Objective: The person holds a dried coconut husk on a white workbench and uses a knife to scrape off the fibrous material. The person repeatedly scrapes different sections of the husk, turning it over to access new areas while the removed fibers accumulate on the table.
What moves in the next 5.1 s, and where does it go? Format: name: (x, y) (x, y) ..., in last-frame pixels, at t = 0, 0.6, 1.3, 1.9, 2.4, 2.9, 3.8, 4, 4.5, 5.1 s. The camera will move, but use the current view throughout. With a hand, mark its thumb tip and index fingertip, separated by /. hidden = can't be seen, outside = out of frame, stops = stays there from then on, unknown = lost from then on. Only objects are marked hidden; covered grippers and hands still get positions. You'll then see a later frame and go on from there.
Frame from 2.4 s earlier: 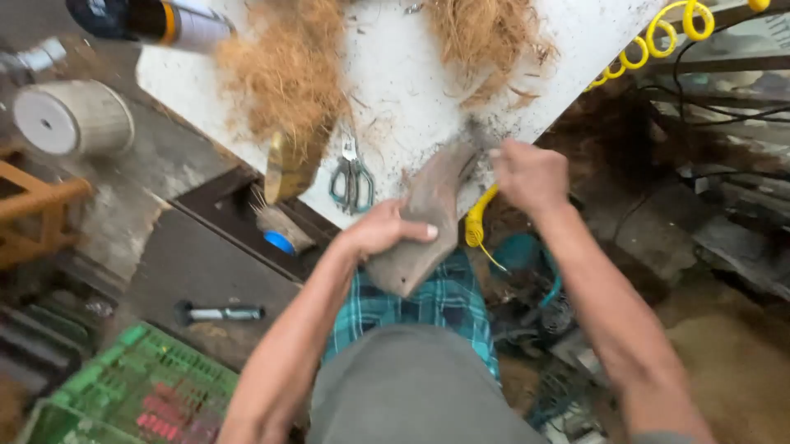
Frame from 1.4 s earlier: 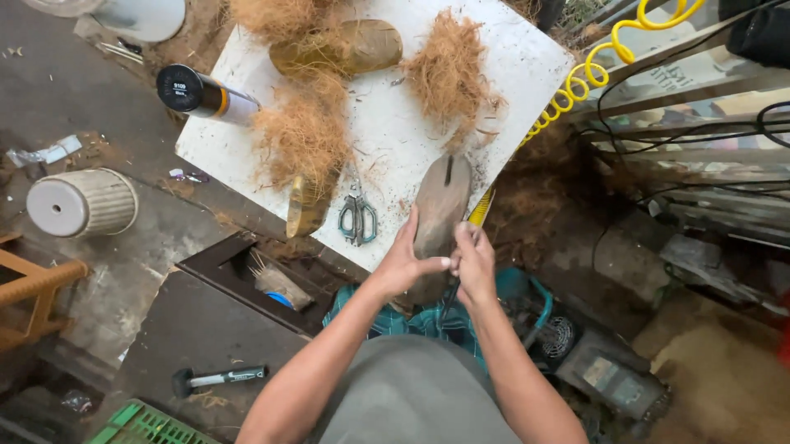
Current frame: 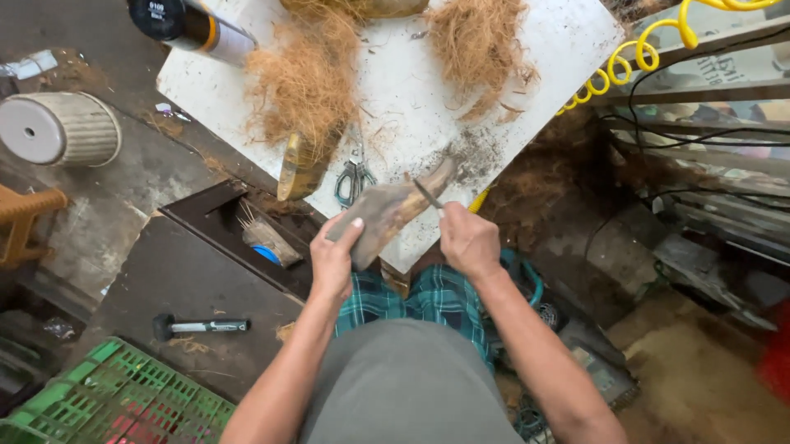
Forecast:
gray-brown wooden shoe last: (395, 212) (393, 209) (398, 210) (396, 207) (401, 210) (400, 215) (404, 212) (426, 211) (444, 207) (454, 208)
curved metal knife: (431, 197) (426, 187) (444, 190) (457, 168) (434, 192) (454, 180) (456, 173) (474, 186) (476, 195) (460, 210)
left hand: (362, 219)/(353, 209) (371, 218)/(358, 213) (370, 220)/(361, 215) (371, 219)/(359, 211) (370, 223)/(360, 215) (369, 225)/(360, 216) (375, 222)/(365, 215) (400, 232)/(387, 220) (430, 241)/(411, 222) (440, 255)/(422, 235)
right hand: (442, 219)/(446, 220) (442, 205)/(453, 211) (456, 207)/(464, 214) (465, 186)/(472, 194) (446, 213)/(458, 223) (466, 196)/(474, 201) (463, 198)/(470, 201) (478, 208)/(482, 212) (477, 217)/(484, 221) (464, 232)/(467, 240)

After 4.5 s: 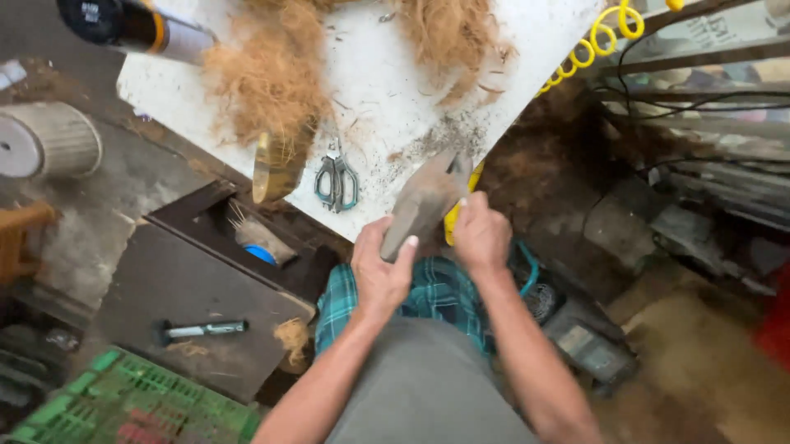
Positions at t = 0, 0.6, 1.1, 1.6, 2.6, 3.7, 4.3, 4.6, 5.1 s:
gray-brown wooden shoe last: (427, 201) (438, 202) (437, 204) (438, 204) (427, 202) (420, 195) (418, 194) (424, 192) (480, 173)
curved metal knife: (463, 185) (447, 201) (452, 202) (459, 200) (463, 176) (460, 161) (496, 151) (522, 193) (505, 194)
left hand: (414, 238)/(394, 219) (426, 251)/(406, 232) (426, 251)/(406, 230) (428, 249)/(404, 228) (414, 250)/(395, 228) (401, 247)/(390, 222) (396, 248)/(389, 217) (386, 252)/(398, 207) (429, 207)/(455, 160)
right hand: (465, 208)/(472, 212) (452, 224)/(456, 232) (456, 219)/(461, 229) (461, 214)/(464, 221) (474, 194)/(481, 195) (476, 181)/(480, 180) (504, 172)/(510, 175) (522, 206)/(517, 213) (506, 210)/(506, 212)

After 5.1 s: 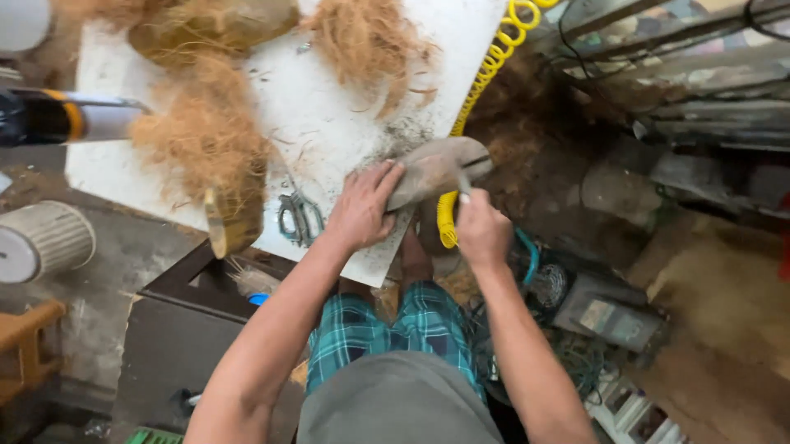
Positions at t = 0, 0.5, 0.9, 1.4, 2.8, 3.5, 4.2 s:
curved metal knife: (464, 186) (471, 151) (430, 167) (484, 167) (489, 130) (519, 167) (485, 179)
left hand: (391, 219)/(402, 166) (399, 212)/(391, 162) (405, 217)/(394, 163) (398, 215)/(391, 162) (401, 211)/(389, 161) (400, 213)/(392, 163) (394, 221)/(375, 171)
right hand: (469, 202)/(470, 204) (478, 174)/(486, 176) (450, 187)/(454, 188) (487, 172)/(493, 177) (497, 142)/(488, 135) (523, 179)/(514, 175) (487, 189)/(483, 187)

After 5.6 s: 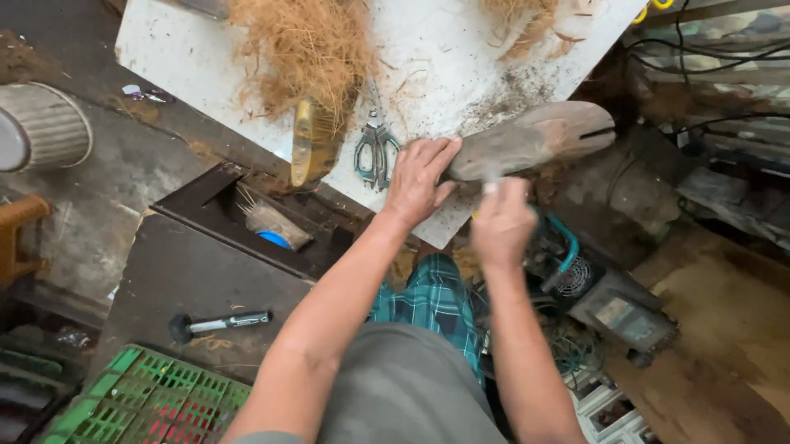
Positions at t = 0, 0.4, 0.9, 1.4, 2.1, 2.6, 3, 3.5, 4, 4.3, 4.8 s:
curved metal knife: (491, 176) (527, 165) (511, 167) (516, 173) (539, 166) (487, 173) (526, 169) (526, 167) (522, 165) (494, 182) (486, 181)
right hand: (494, 193)/(496, 186) (530, 184)/(531, 179) (517, 187)/(518, 182) (518, 191)/(520, 187) (538, 182)/(539, 183) (490, 184)/(492, 185) (526, 190)/(528, 189) (526, 188)/(526, 188) (521, 185)/(523, 184) (494, 195)/(492, 197) (485, 196)/(490, 200)

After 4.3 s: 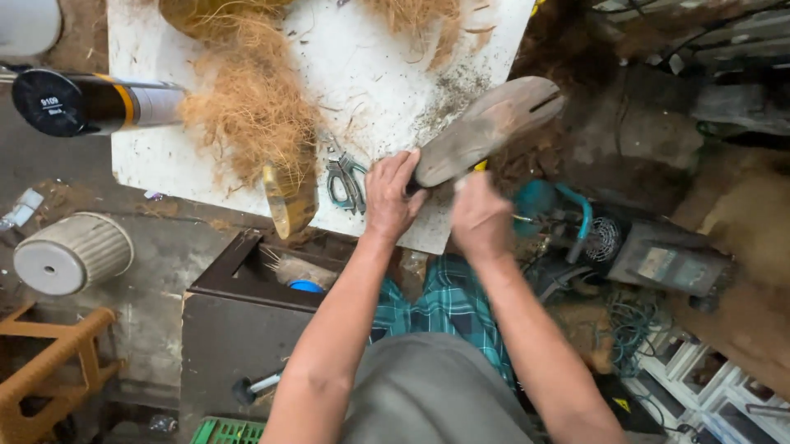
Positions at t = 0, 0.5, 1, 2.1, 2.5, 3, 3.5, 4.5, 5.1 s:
curved metal knife: (462, 176) (453, 177) (445, 171) (491, 144) (499, 140) (485, 147) (447, 165) (505, 139) (534, 145)
right hand: (466, 188)/(465, 191) (458, 192)/(464, 194) (450, 184)/(457, 179) (494, 165)/(500, 164) (503, 161)/(505, 157) (492, 170)/(496, 167) (455, 185)/(460, 180) (515, 154)/(512, 151) (533, 97)/(534, 113)

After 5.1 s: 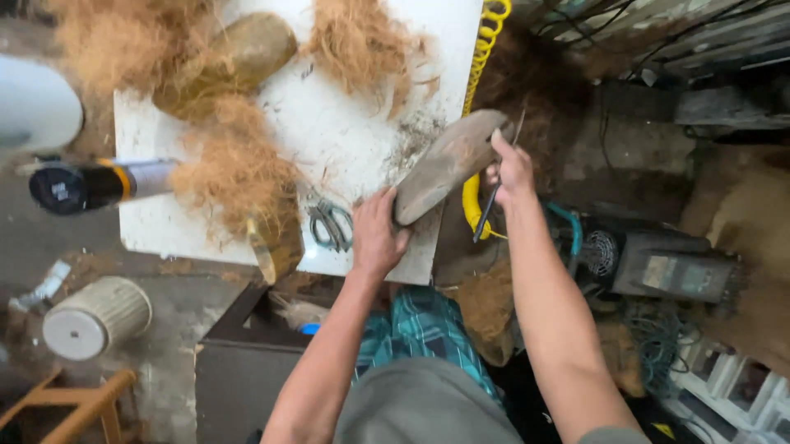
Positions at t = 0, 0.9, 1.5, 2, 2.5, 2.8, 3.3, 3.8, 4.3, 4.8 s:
gray-brown wooden shoe last: (449, 165) (415, 201) (382, 208) (398, 219) (414, 214) (413, 212) (388, 179) (390, 165) (401, 177) (392, 168)
curved metal knife: (501, 175) (470, 123) (491, 168) (493, 192) (476, 164) (469, 166) (519, 191) (510, 224) (497, 159) (492, 150)
left hand: (410, 231)/(394, 188) (387, 216)/(361, 201) (360, 244)/(333, 254) (396, 256)/(346, 240) (401, 238)/(371, 228) (397, 229)/(369, 219) (332, 180)/(310, 173) (353, 215)/(343, 219) (353, 217)/(341, 215) (353, 217)/(331, 219)
right hand: (493, 133)/(497, 147) (468, 135)/(454, 104) (487, 155)/(482, 155) (482, 172)/(475, 168) (483, 166)/(485, 168) (478, 167)/(473, 170) (512, 175)/(509, 174) (500, 194)/(493, 194) (502, 166)/(496, 162) (494, 156)/(488, 146)

